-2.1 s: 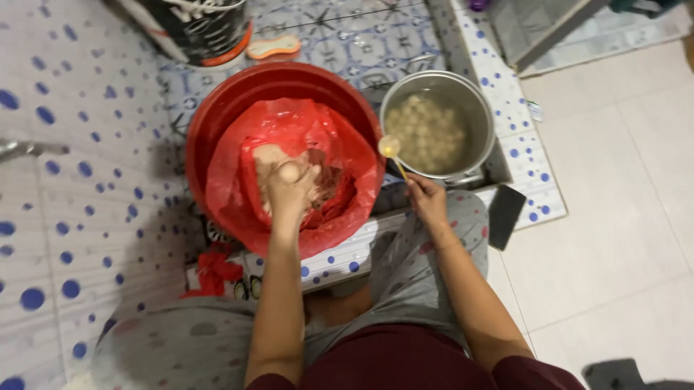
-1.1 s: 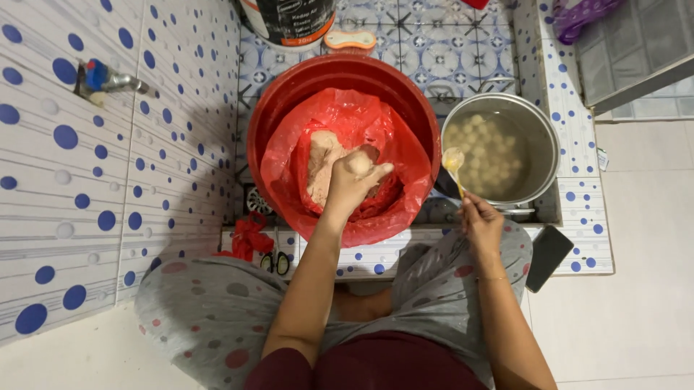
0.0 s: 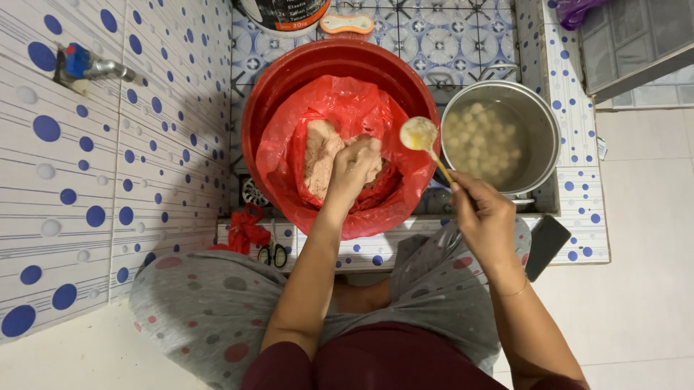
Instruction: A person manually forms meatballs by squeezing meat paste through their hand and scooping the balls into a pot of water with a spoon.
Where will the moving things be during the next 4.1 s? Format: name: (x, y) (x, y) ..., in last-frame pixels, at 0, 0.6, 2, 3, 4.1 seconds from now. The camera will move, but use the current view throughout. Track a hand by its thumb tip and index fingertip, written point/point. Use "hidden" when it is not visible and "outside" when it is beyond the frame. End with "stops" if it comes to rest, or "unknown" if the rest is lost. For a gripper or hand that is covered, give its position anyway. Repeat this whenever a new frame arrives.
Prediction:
gold metal spoon: (429, 152) (389, 149) (509, 153) (398, 183) (455, 158)
lump of beige meat paste: (362, 160) (353, 167) (347, 161) (346, 162) (328, 163)
left hand: (380, 144)/(377, 160) (396, 165)/(382, 160) (362, 171)/(360, 176) (367, 172)/(373, 146) (349, 167)/(343, 159)
right hand: (453, 184)/(446, 173) (433, 186)/(416, 172) (526, 170)/(520, 166) (423, 212)/(412, 199) (475, 188)/(472, 176)

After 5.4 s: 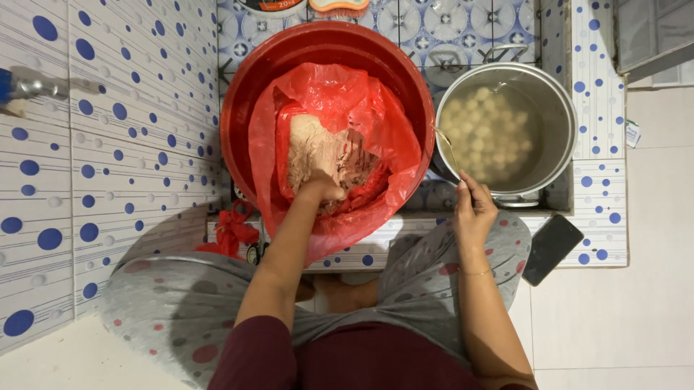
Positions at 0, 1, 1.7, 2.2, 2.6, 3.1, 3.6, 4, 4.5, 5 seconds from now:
lump of beige meat paste: (323, 163) (327, 176) (310, 164) (310, 163) (312, 160) (321, 163) stops
left hand: (347, 207)/(321, 184) (341, 176)/(328, 166) (279, 141)/(300, 147) (309, 142)/(312, 135) (339, 144)/(314, 157) (325, 133)/(326, 145) (350, 154)/(338, 158) (313, 139)/(337, 155) (352, 160)/(338, 162) (346, 149)/(346, 155)

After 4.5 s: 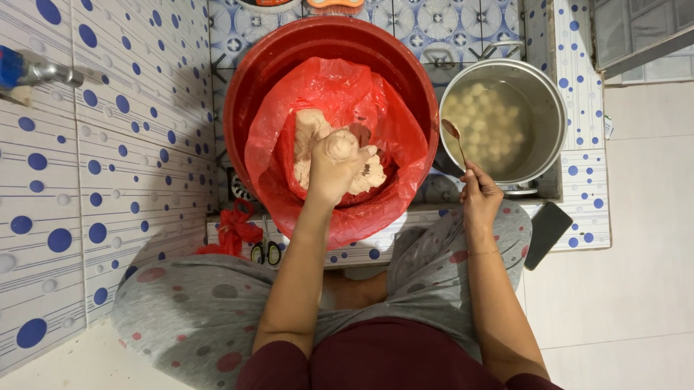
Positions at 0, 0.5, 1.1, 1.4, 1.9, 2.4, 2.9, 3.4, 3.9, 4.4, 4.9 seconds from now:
gold metal spoon: (459, 141) (458, 142) (458, 142) (458, 142) (459, 142) (454, 138) (417, 130) (395, 126) (355, 118) (380, 159) (505, 131)
lump of beige meat paste: (345, 155) (345, 158) (347, 155) (348, 153) (346, 153) (344, 145) (339, 147) (333, 134) (321, 141) (320, 148) (325, 143)
beige meatball: hidden hidden hidden hidden hidden (346, 138) (341, 131) (337, 124) (331, 123) (365, 147) (492, 122)
left hand: (374, 153)/(359, 155) (370, 141)/(369, 148) (380, 149)/(363, 148) (382, 149)/(370, 132) (385, 155)/(363, 159) (375, 141)/(366, 127) (358, 123)/(358, 138) (372, 131)/(356, 120) (364, 129)/(354, 134) (352, 154)/(352, 152) (361, 160)/(356, 148)
right hand: (470, 171)/(469, 162) (470, 170)/(468, 162) (469, 170)/(468, 163) (469, 171)/(468, 163) (470, 172)/(468, 163) (467, 173)/(462, 163) (443, 168)/(436, 155) (422, 160)/(413, 148) (393, 156)/(382, 141) (408, 178)/(398, 172) (517, 147)/(511, 143)

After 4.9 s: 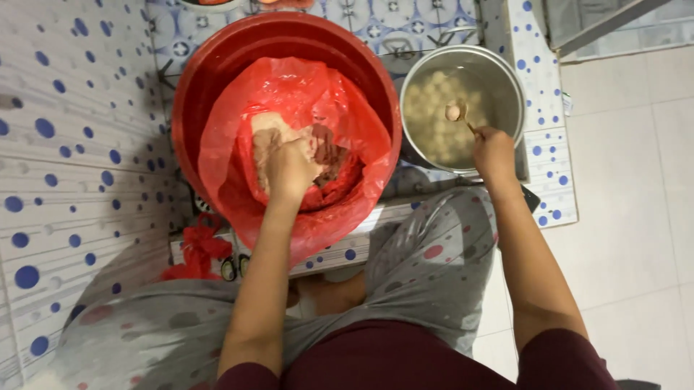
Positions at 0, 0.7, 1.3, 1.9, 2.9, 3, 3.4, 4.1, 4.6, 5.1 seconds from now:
gold metal spoon: (465, 119) (464, 123) (487, 119) (486, 120) (490, 134) (486, 136) (464, 138) (457, 128) stops
lump of beige meat paste: (282, 149) (281, 149) (283, 152) (293, 151) (272, 178) (275, 181) (292, 181) (293, 160) (288, 162) (287, 161)
left hand: (321, 164)/(316, 151) (321, 165)/(315, 153) (314, 167)/(316, 158) (311, 159)/(307, 159) (290, 158)/(272, 152) (293, 167)/(270, 172) (258, 142)/(275, 132) (323, 149)/(310, 154) (316, 143)/(311, 142) (323, 150)/(301, 160)
right hand: (478, 134)/(472, 130) (480, 150)/(475, 141) (487, 153)/(485, 143) (487, 153)/(485, 143) (490, 165)/(486, 156) (485, 168)/(482, 158) (466, 172)/(463, 163) (461, 160)/(458, 150) stops

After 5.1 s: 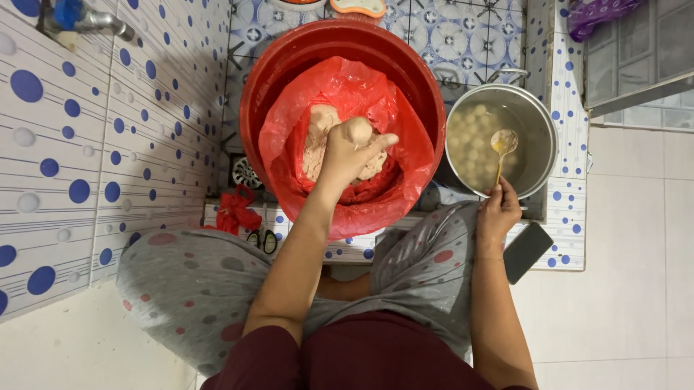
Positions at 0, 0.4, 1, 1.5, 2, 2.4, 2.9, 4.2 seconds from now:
gold metal spoon: (501, 156) (501, 156) (504, 157) (504, 158) (502, 136) (428, 136) (391, 141) (517, 144)
left hand: (393, 143)/(371, 148) (396, 142)/(383, 119) (392, 135)/(376, 142) (395, 147)/(386, 135) (396, 136)/(382, 142) (403, 155)/(394, 137) (397, 155)/(387, 153) (371, 149)/(360, 152)
right hand: (499, 186)/(499, 177) (499, 186)/(499, 176) (501, 189)/(501, 179) (503, 189)/(501, 179) (506, 174)/(504, 162) (455, 178)/(448, 163) (431, 187)/(416, 167) (527, 162)/(522, 156)

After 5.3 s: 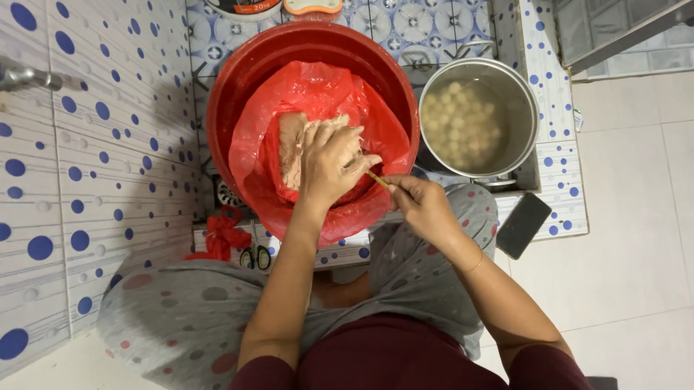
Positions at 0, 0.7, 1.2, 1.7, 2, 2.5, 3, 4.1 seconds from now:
gold metal spoon: (372, 174) (365, 178) (378, 170) (393, 161) (464, 145) (471, 141) stops
lump of beige meat paste: (325, 147) (307, 154) (299, 150) (304, 153) (308, 155) (314, 154) stops
left hand: (379, 157)/(360, 129) (323, 136)/(300, 148) (288, 119)/(294, 136) (331, 137)/(313, 142) (307, 130)/(311, 140) (342, 146)/(327, 149) (348, 146)/(339, 135) (344, 147)/(335, 154)
right hand: (391, 189)/(381, 183) (391, 200)/(378, 185) (357, 206)/(349, 211) (423, 187)/(413, 175) (474, 178)/(469, 168) (474, 172)/(471, 162) stops

